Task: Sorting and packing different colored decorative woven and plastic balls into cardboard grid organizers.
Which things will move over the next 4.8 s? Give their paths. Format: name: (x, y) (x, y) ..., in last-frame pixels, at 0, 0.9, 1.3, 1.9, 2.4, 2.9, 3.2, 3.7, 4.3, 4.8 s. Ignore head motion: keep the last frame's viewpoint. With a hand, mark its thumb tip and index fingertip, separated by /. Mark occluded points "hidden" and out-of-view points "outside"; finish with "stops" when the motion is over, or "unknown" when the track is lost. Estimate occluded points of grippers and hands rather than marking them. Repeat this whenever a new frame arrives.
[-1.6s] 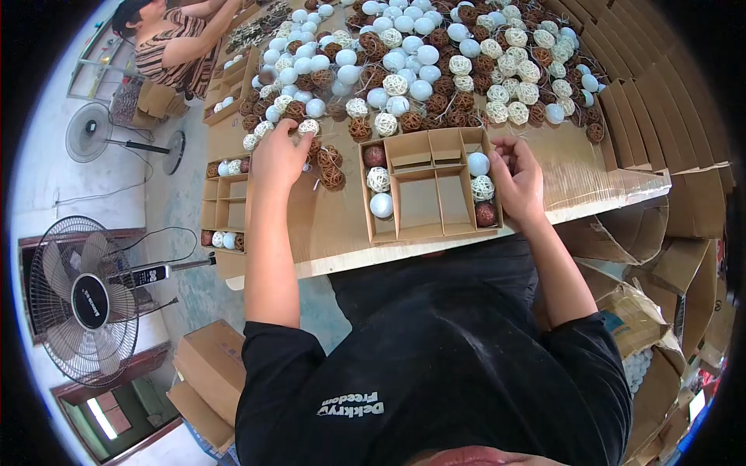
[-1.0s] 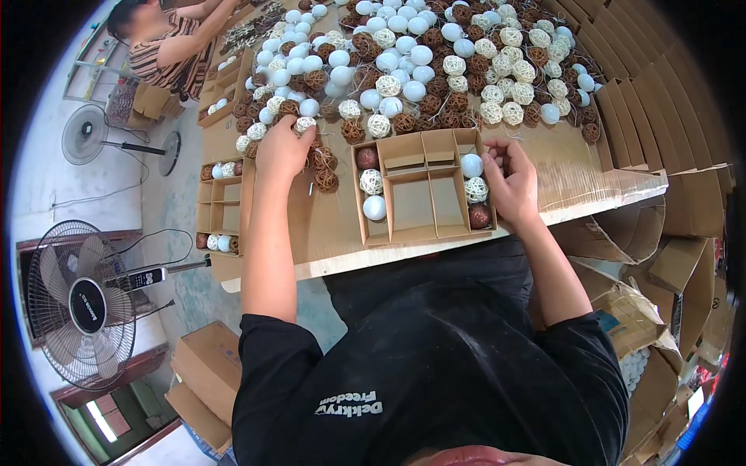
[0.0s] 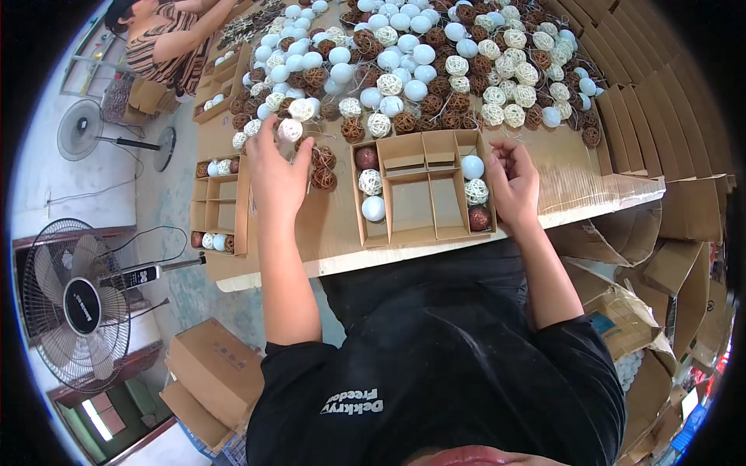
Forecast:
brown woven ball: (324, 179) (390, 197) (312, 209) (342, 222) (360, 233) (374, 229) (374, 231) (378, 231) hidden hidden
brown woven ball: (323, 158) (428, 168) (488, 133) (472, 144) (471, 149) (469, 150) (471, 150) (471, 148) hidden hidden
white woven ball: (301, 110) (312, 126) stops
left hand: (308, 138)/(280, 122) (418, 205)/(414, 153) (278, 188)/(311, 191) (350, 225)/(344, 202) (370, 242)/(362, 218) (384, 242)/(375, 217) (380, 247)/(373, 221) (372, 242)/(366, 221) (431, 219)/(376, 148) (440, 218)/(389, 152)
right hand: (489, 156)/(492, 144) (437, 192)/(426, 150) (482, 145)/(490, 122) (467, 148)/(471, 133) (469, 146)/(469, 135) (475, 148)/(469, 133) (473, 150)/(470, 137) (476, 149)/(471, 136) (436, 188)/(469, 130) (427, 198)/(461, 132)

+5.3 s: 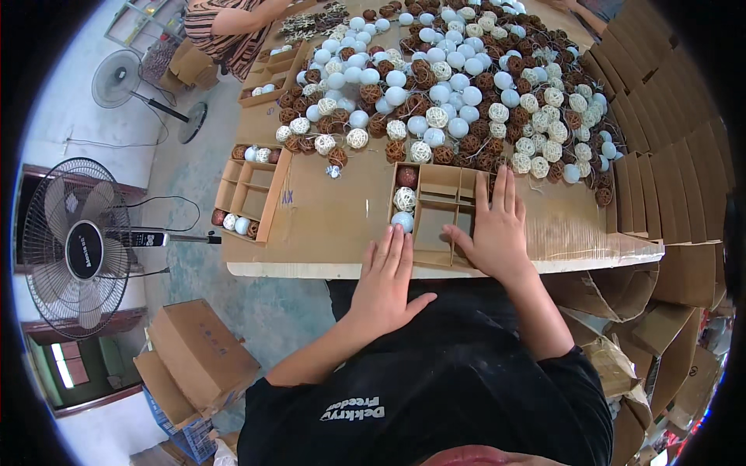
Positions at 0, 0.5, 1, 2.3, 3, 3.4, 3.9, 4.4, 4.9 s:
cardboard grid tray: (446, 217) (444, 223) (286, 193) (468, 267) (429, 258) (430, 257) (438, 252) (433, 239) (428, 222)
brown woven ball: hidden (395, 255) (243, 246) hidden hidden hidden hidden hidden hidden
brown woven ball: hidden (496, 197) (309, 130) hidden hidden hidden hidden hidden hidden
cardboard grid tray with balls: (446, 217) (444, 223) (286, 193) (235, 191) stops
left hand: (430, 292)/(407, 235) (378, 245)/(376, 236) (231, 245)/(232, 228) (376, 224)/(382, 200) (385, 271)/(398, 255) (383, 260)/(395, 249) (417, 317)/(415, 254) (422, 295)/(424, 289) (450, 274)/(438, 264)
right hand: (445, 228)/(485, 174) (515, 204)/(520, 178) (593, 207)/(588, 200) (468, 339)/(482, 330) (463, 323)/(474, 295) (464, 329)/(478, 297) (480, 281)/(483, 263) (468, 237)/(466, 230) (507, 219)/(511, 212)

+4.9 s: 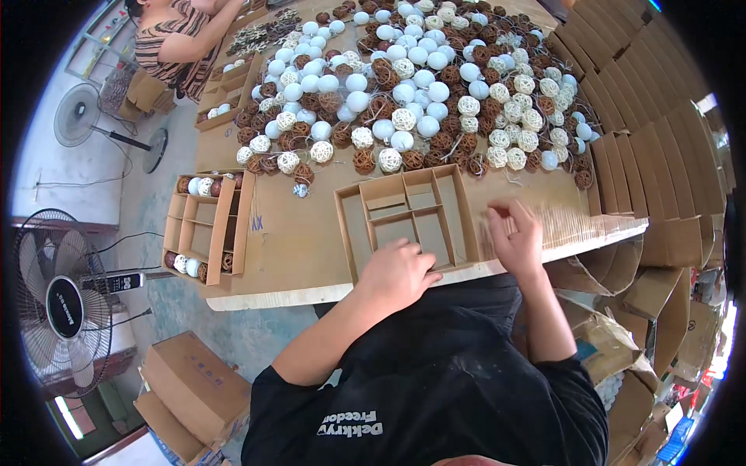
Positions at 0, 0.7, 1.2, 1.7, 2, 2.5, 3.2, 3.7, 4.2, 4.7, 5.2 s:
white woven ball: (288, 162) (288, 162) (290, 161) (284, 150) (269, 138) (280, 136) (311, 168) (309, 161) stops
brown woven ball: (303, 174) (303, 174) (303, 174) (293, 159) (250, 144) (283, 156) (313, 188) (310, 194) (310, 183) stops
small silver ornament: (301, 190) (301, 190) (301, 190) (305, 177) (259, 167) (294, 193) (284, 193) (277, 193) stops
left hand: (437, 277)/(423, 269) (408, 243)/(399, 230) (296, 178)/(282, 158) (301, 167)/(289, 153) (233, 154)/(254, 138) (286, 156)/(276, 138) (319, 192)/(314, 171) (331, 210)/(327, 193) (335, 213)/(326, 188) (338, 209)/(327, 186) (342, 205)/(332, 180)
right hand: (490, 213)/(493, 206) (486, 214)/(487, 212) (485, 212)/(486, 212) (482, 212)/(484, 212) (483, 214)/(485, 212) (483, 214)/(485, 211) (484, 214)/(486, 212) (446, 111)/(445, 105) (372, 46)/(372, 44) (334, 52)/(334, 46) (322, 46)/(330, 30)

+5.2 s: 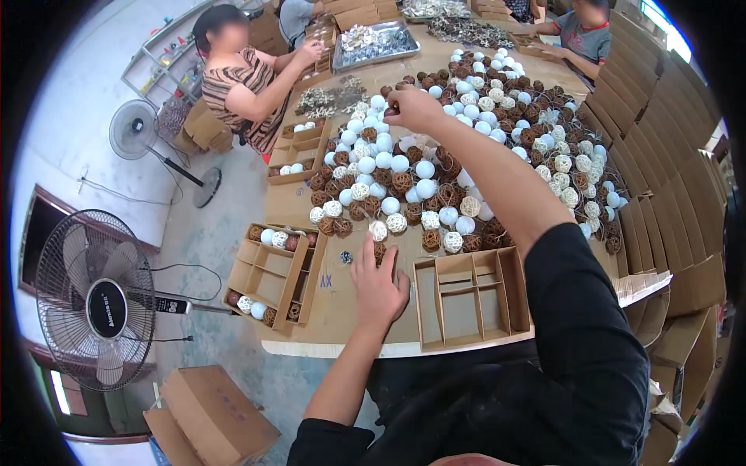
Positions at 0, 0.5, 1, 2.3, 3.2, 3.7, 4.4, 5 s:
brown woven ball: (379, 250) (379, 250) (379, 250) (379, 250) (373, 260) (424, 300) (424, 303) (426, 315)
dark red glitter ball: hidden (454, 291) (426, 281) (422, 280) (429, 278) stops
dark red glitter ball: hidden (473, 279) (525, 316) hidden (518, 324) stops
left hand: (400, 272)/(393, 250) (456, 302)/(448, 257) (417, 290)/(411, 263) (419, 284)/(417, 275) (372, 270)/(364, 253) (417, 303)/(418, 290) (419, 313)/(419, 296) (427, 326)/(427, 311)
right hand: (386, 122)/(392, 107) (455, 301)/(446, 275) (521, 316)/(520, 297) (509, 337)/(509, 325) (526, 307)/(531, 292) (526, 301)/(529, 288) (528, 299)/(530, 289) (473, 215)/(477, 196)

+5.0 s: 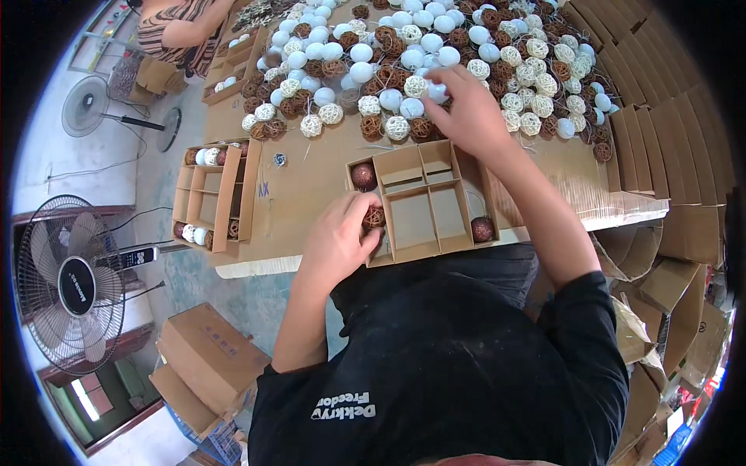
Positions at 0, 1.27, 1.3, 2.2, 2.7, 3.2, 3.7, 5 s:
white woven ball: (311, 126) (303, 116) (302, 117) (370, 242) (360, 230) (369, 199) (373, 197) (371, 193)
white woven ball: (416, 86) (474, 188) (474, 188) (477, 192) (478, 189) (477, 194) (474, 213) (477, 216)
left hand: (377, 229)/(375, 212) (309, 127)/(293, 110) (307, 128)/(291, 113) (393, 258)/(365, 221) (382, 233)/(371, 207) (373, 214)/(367, 183) (373, 212)/(368, 183) (334, 139)/(341, 119)
right hand: (425, 100)/(430, 79) (481, 197)/(483, 172) (482, 196)/(483, 169) (488, 183)/(489, 166) (477, 198)/(481, 174) (480, 211)/(477, 181) (476, 258)/(474, 196) (481, 129)/(499, 98)

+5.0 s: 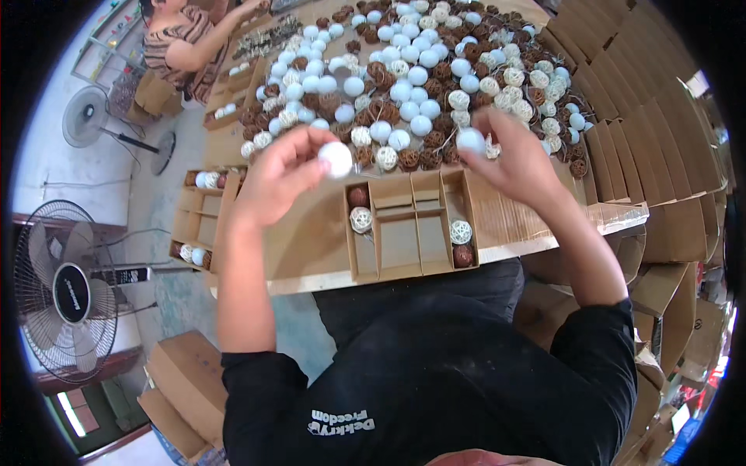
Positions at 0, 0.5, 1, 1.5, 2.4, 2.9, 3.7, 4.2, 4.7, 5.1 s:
pale blue plastic ball: (335, 160) (366, 244) (365, 243) stops
pale blue plastic ball: (471, 142) (456, 205) (452, 201) (460, 206) stops
brown woven ball: (285, 158) (285, 158) (285, 158) (285, 158) (321, 215) (342, 260) (316, 276) (357, 274) (359, 269) (360, 264)
brown woven ball: hidden (470, 156) (470, 156) (470, 152) (468, 176) (460, 188) stops
left hand: (329, 165)/(335, 146) (367, 255)/(368, 234) (372, 258)/(367, 242) (319, 183)/(309, 174) (326, 228)/(315, 204) (353, 271)/(346, 248) (330, 282)/(327, 257) (375, 290)/(356, 245) (402, 282)/(366, 222) (348, 253)/(329, 228)
right hand: (462, 153)/(478, 124) (454, 210)/(467, 205) (457, 189)/(466, 186) (470, 162)/(477, 141) (460, 189)/(468, 162) (450, 195)/(460, 169) (459, 195)/(464, 184) stops

